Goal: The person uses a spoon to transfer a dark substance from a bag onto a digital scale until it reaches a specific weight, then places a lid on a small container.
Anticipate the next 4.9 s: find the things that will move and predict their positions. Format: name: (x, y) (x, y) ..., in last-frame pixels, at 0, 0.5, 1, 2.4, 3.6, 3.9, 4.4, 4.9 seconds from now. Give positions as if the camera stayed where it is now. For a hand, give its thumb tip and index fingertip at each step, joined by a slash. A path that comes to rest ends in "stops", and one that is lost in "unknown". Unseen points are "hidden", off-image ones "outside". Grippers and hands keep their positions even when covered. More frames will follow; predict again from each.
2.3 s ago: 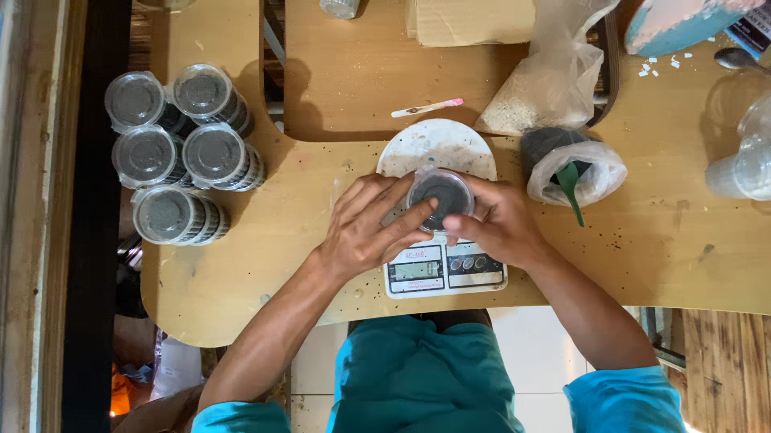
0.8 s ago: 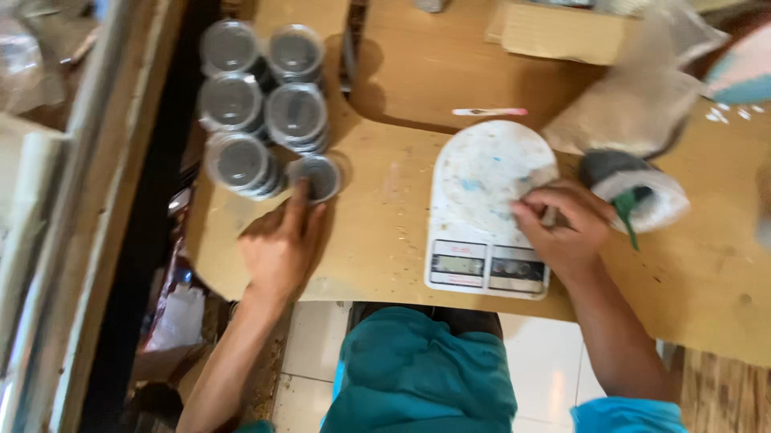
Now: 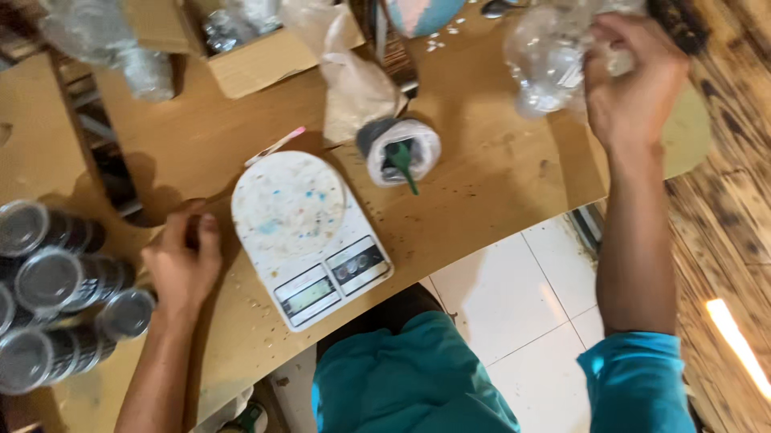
small clear cup with hinged lid: hidden (552, 50) (463, 88) (256, 195) stops
green plastic spoon: (405, 166) (405, 166) (405, 166) (388, 155) (396, 161) (407, 174) (308, 208) (299, 203)
left hand: (204, 219)/(201, 205) (179, 217)/(170, 201) (148, 230)/(144, 213) (220, 249)/(171, 194) (222, 247)/(174, 195) (225, 248)/(177, 199) (222, 251)/(177, 202) (227, 253)/(187, 207)
right hand: (602, 51)/(592, 19) (566, 60)/(556, 51) (456, 91)/(437, 93) (375, 181)/(377, 156) (381, 160)/(375, 159) (387, 175)/(386, 174) (294, 215)/(288, 216) (285, 207)/(279, 208)

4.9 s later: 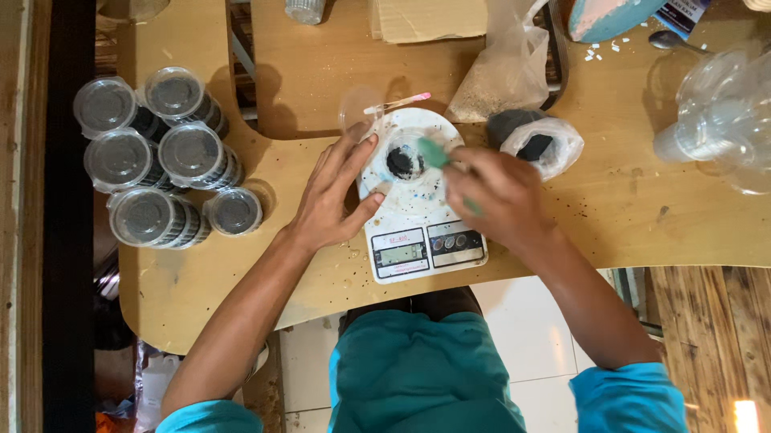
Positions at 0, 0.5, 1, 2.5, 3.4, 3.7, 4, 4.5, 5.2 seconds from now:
green plastic spoon: (448, 174) (565, 169) (545, 167) (531, 195) (519, 178) (561, 180) (538, 176) (534, 178) (543, 186)
left hand: (381, 194)/(374, 138) (380, 190)/(378, 138) (379, 190)/(376, 135) (375, 194)/(367, 135) (357, 180)/(320, 119) (356, 177)/(321, 115) (353, 174)/(323, 115) (358, 168)/(337, 111) (361, 169)/(341, 113)
right hand: (453, 172)/(446, 171) (559, 169)/(558, 169) (539, 159)/(527, 154) (516, 193)/(512, 185) (509, 177)/(504, 161) (548, 167)/(542, 178) (523, 172)/(521, 173) (524, 165)/(518, 158) (532, 184)/(528, 172)

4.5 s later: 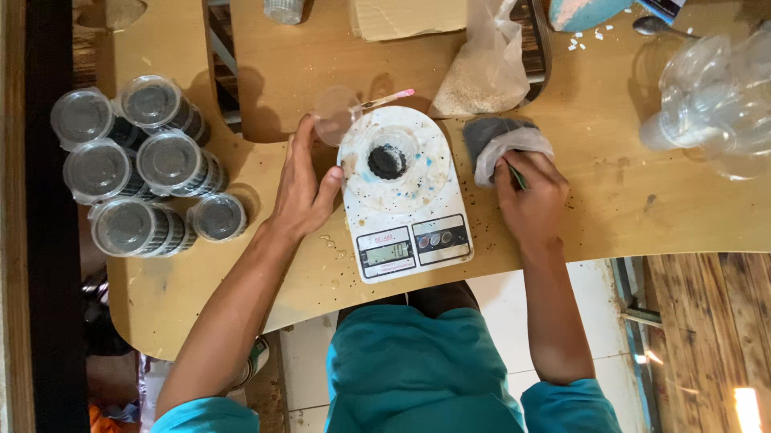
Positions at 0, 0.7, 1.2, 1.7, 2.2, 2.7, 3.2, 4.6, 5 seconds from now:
green plastic spoon: (514, 173) (523, 182) (523, 181) (523, 179) (528, 185) (540, 198) (476, 179) (523, 177) (524, 176)
left hand: (338, 170)/(315, 114) (341, 171)/(319, 115) (341, 172)/(324, 120) (344, 172)/(329, 120) (345, 175)/(327, 122) (344, 177)/(327, 126) (346, 177)/(329, 128) (340, 173)/(326, 123) (339, 175)/(321, 126)
right hand: (506, 160)/(500, 153) (514, 179)/(510, 167) (514, 175)/(510, 164) (513, 172)/(510, 161) (521, 178)/(513, 166) (530, 191)/(524, 184) (461, 174)/(453, 166) (513, 170)/(506, 167) (509, 168)/(504, 157)

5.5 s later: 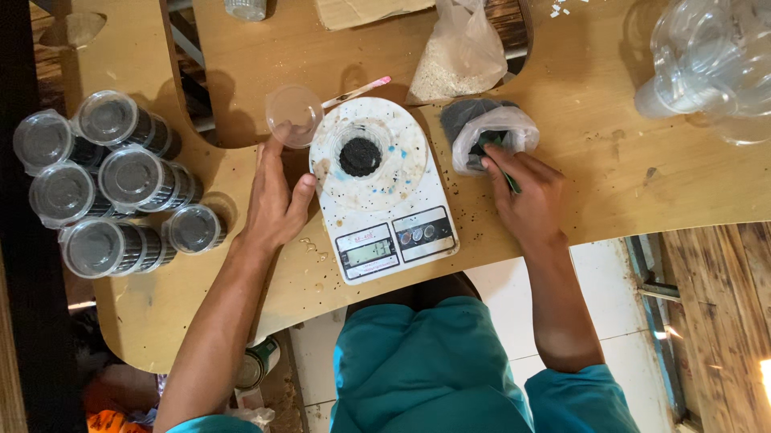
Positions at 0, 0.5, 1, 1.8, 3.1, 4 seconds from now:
green plastic spoon: (502, 166) (519, 175) (448, 178) (497, 169) (500, 162) (501, 182)
left hand: (307, 178)/(286, 128) (311, 181)/(290, 129) (312, 185)/(280, 129) stops
right hand: (487, 156)/(480, 148) (506, 167)/(502, 160) (432, 177)/(429, 165) (480, 164)/(473, 163) (486, 149)/(481, 144) (489, 176)/(484, 166)

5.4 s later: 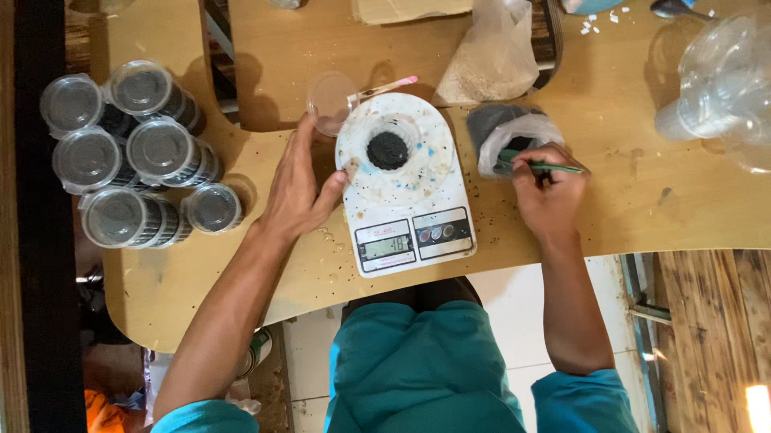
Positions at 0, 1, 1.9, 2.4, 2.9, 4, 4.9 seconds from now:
green plastic spoon: (538, 164) (526, 168) (528, 196) (418, 181) (539, 173) (529, 172) (465, 186)
right hand: (517, 157)/(514, 163) (510, 154)/(507, 144) (510, 184)/(507, 175) (411, 167)/(397, 158) (514, 166)/(513, 164) (512, 160)/(512, 154) (449, 183)/(447, 173)

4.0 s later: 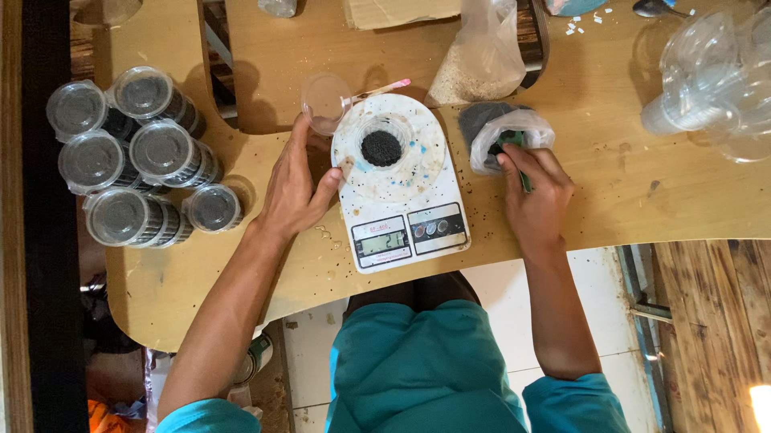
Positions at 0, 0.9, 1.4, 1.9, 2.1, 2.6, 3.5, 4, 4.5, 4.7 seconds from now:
green plastic spoon: (518, 164) (455, 177) (403, 165) (566, 160) (551, 159) (516, 157) (527, 171) (502, 184) (409, 171) (456, 166)
right hand: (501, 152)/(501, 147) (440, 174)/(437, 165) (394, 162)/(384, 149) (549, 158)/(547, 161) (534, 150)/(531, 159) (500, 146)/(498, 145) (510, 166)/(511, 158) (479, 174)/(479, 169) (405, 169)/(393, 158) (446, 163)/(438, 148)

